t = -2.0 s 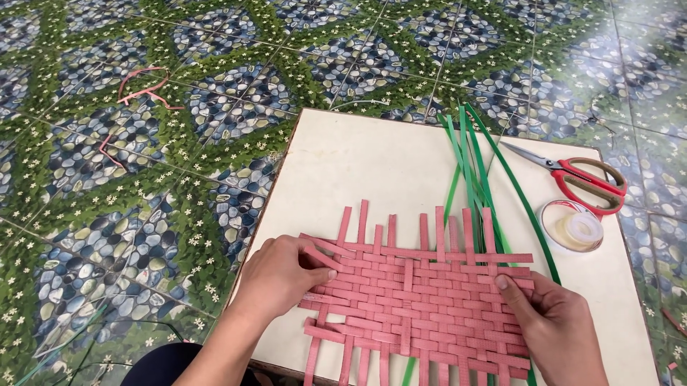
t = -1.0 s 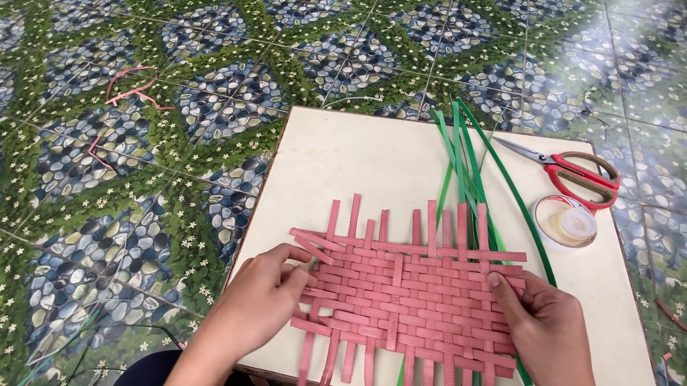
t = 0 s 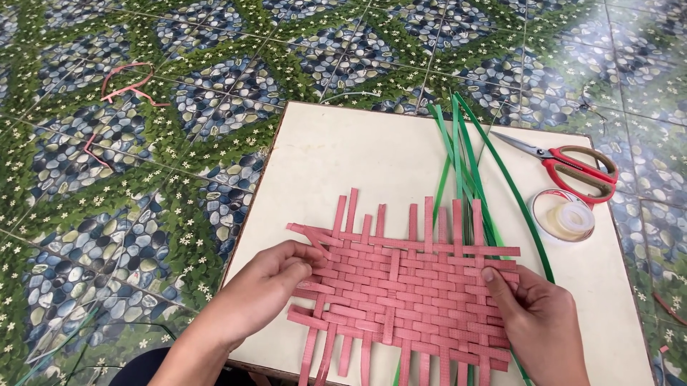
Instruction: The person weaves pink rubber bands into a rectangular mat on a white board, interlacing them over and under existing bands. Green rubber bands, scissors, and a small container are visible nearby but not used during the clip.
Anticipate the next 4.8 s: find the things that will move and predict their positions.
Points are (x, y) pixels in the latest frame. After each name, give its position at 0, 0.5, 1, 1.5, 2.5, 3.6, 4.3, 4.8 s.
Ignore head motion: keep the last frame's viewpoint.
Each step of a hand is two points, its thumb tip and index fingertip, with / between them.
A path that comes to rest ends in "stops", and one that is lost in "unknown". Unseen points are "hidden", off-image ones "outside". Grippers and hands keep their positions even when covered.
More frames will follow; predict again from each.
pink woven mat: (400, 296) (400, 294) (399, 294) (398, 286) (430, 295) (450, 283) (461, 284) (453, 291)
left hand: (303, 264)/(324, 264) (307, 249)/(307, 271) (310, 263)/(316, 259) (297, 223)/(240, 191) (310, 267)/(328, 263) (345, 275)/(356, 275) (360, 280)/(379, 249) (376, 281)/(389, 270)
right hand: (487, 272)/(478, 287) (489, 271)/(481, 292) (488, 272)/(477, 286) (498, 266)/(483, 261) (529, 254)/(513, 256) (547, 242)/(563, 224) (387, 340)/(396, 275) (393, 356)/(397, 277)

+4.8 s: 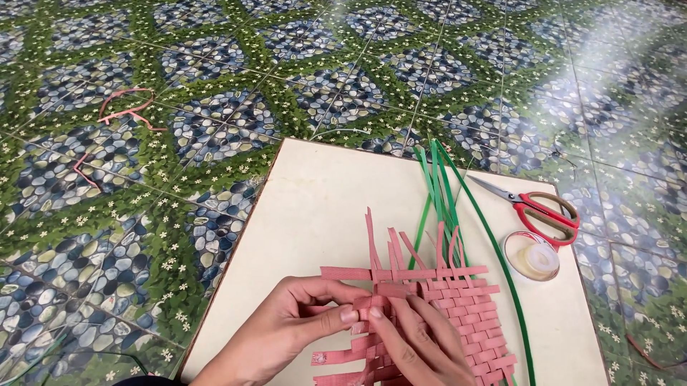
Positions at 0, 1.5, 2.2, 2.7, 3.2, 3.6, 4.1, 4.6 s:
pink woven mat: (427, 327) (409, 329) (419, 326) (425, 328) (423, 318) (402, 314) (373, 299) (375, 296)
left hand: (357, 315)/(370, 305) (343, 306)/(355, 312) (348, 298)/(343, 312) (350, 307)/(350, 305) (341, 287)/(334, 297) (318, 276)/(312, 282) (301, 257)/(291, 259) (278, 292)/(280, 305)
right hand: outside/(376, 312) (437, 356)/(446, 279) (528, 296)/(522, 307) (543, 289)/(544, 279) (544, 303)/(527, 282) (509, 297)/(498, 273) (459, 300)/(457, 284) (455, 305)/(462, 286)

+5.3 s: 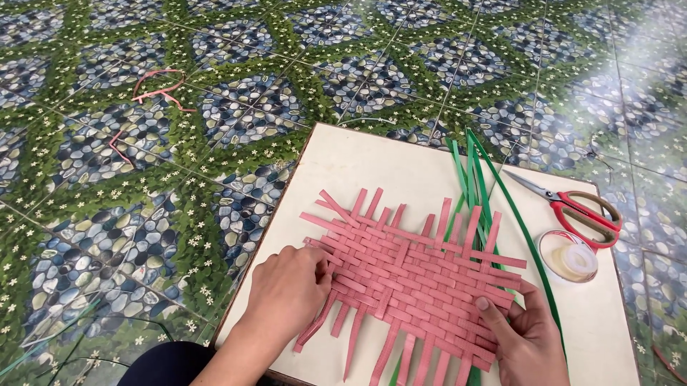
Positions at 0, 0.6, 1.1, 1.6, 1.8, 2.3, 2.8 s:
left hand: (323, 272)/(324, 276) (321, 271)/(332, 252) (325, 338)/(334, 284) (330, 340)/(345, 260) (329, 338)/(343, 261) (339, 264)/(346, 236) (329, 265)/(339, 244)
right hand: (484, 300)/(495, 278) (489, 297)/(497, 273) (499, 293)/(504, 279) (496, 293)/(500, 276) (497, 292)/(502, 278) (503, 288)/(504, 278) (493, 301)/(496, 275)

